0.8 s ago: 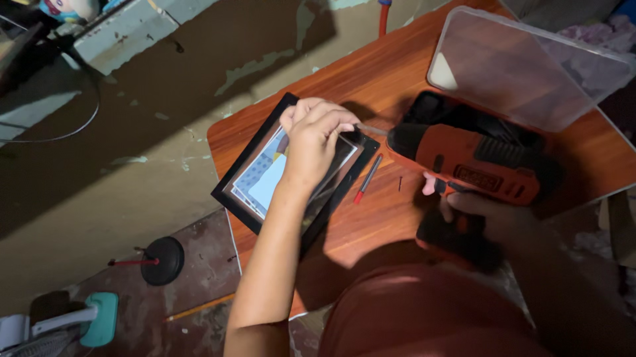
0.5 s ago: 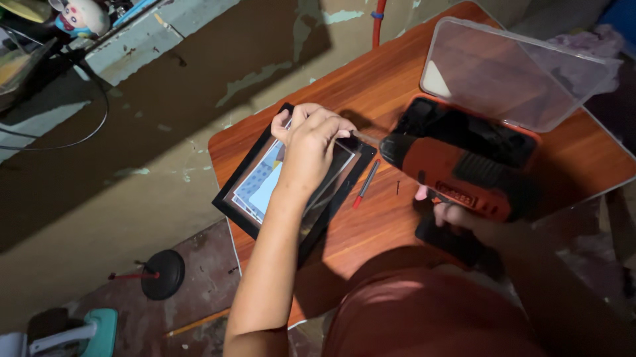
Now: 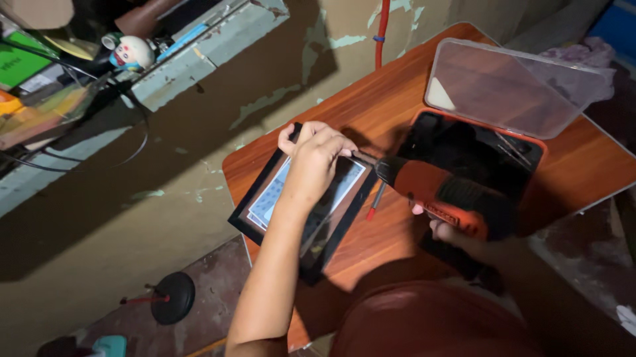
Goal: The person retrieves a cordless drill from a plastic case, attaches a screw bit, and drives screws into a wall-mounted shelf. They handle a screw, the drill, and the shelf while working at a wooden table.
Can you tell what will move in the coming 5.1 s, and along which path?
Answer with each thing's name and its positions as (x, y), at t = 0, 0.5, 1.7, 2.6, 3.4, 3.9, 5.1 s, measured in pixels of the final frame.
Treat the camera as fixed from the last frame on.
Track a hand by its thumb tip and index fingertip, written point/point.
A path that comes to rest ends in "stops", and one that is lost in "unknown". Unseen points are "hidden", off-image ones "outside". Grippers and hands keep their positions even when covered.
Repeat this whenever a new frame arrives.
orange and black cordless drill: (444, 198) (471, 167) outside outside outside hidden hidden
small dark screw: (351, 152) (351, 90) outside outside outside outside hidden
left hand: (341, 148)/(350, 149) (325, 109)/(348, 85) outside unknown
right hand: (438, 231)/(428, 213) (442, 187)/(428, 167) outside outside outside outside unknown

